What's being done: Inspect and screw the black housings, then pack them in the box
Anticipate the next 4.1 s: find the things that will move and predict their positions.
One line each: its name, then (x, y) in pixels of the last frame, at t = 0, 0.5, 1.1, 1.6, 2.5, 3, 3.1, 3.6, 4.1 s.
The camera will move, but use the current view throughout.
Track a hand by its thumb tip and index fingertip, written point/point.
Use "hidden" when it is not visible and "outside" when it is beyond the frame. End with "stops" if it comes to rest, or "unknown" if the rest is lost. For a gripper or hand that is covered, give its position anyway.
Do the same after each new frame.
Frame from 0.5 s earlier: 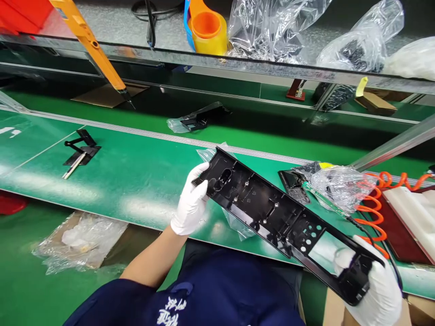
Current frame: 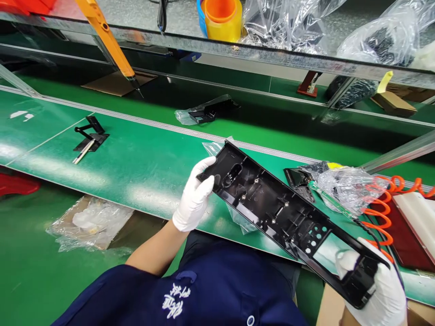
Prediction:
long black plastic housing: (285, 217) (276, 214) (274, 214) (273, 207) (253, 215) (236, 190) stops
left hand: (214, 175)/(212, 160) (208, 174)/(207, 159) (205, 170)/(205, 159) (200, 162)/(204, 154) (203, 148)/(207, 162) (210, 157)/(227, 145) (210, 157)/(233, 149) (209, 155)/(230, 147) (219, 157)/(235, 155)
right hand: (373, 262)/(357, 244) (377, 268)/(359, 245) (385, 271)/(354, 240) (380, 261)/(348, 231) unknown

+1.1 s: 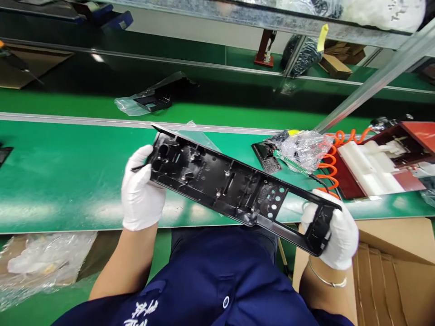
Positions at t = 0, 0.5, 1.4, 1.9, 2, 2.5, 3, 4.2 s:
long black plastic housing: (238, 190) (238, 183) (221, 196) (206, 176) stops
left hand: (150, 162)/(149, 149) (145, 154)/(149, 143) (148, 138)/(153, 152) (164, 147)/(183, 130) (164, 147)/(190, 133) (165, 145)/(188, 131) (181, 145)/(199, 139) (181, 145)/(200, 139)

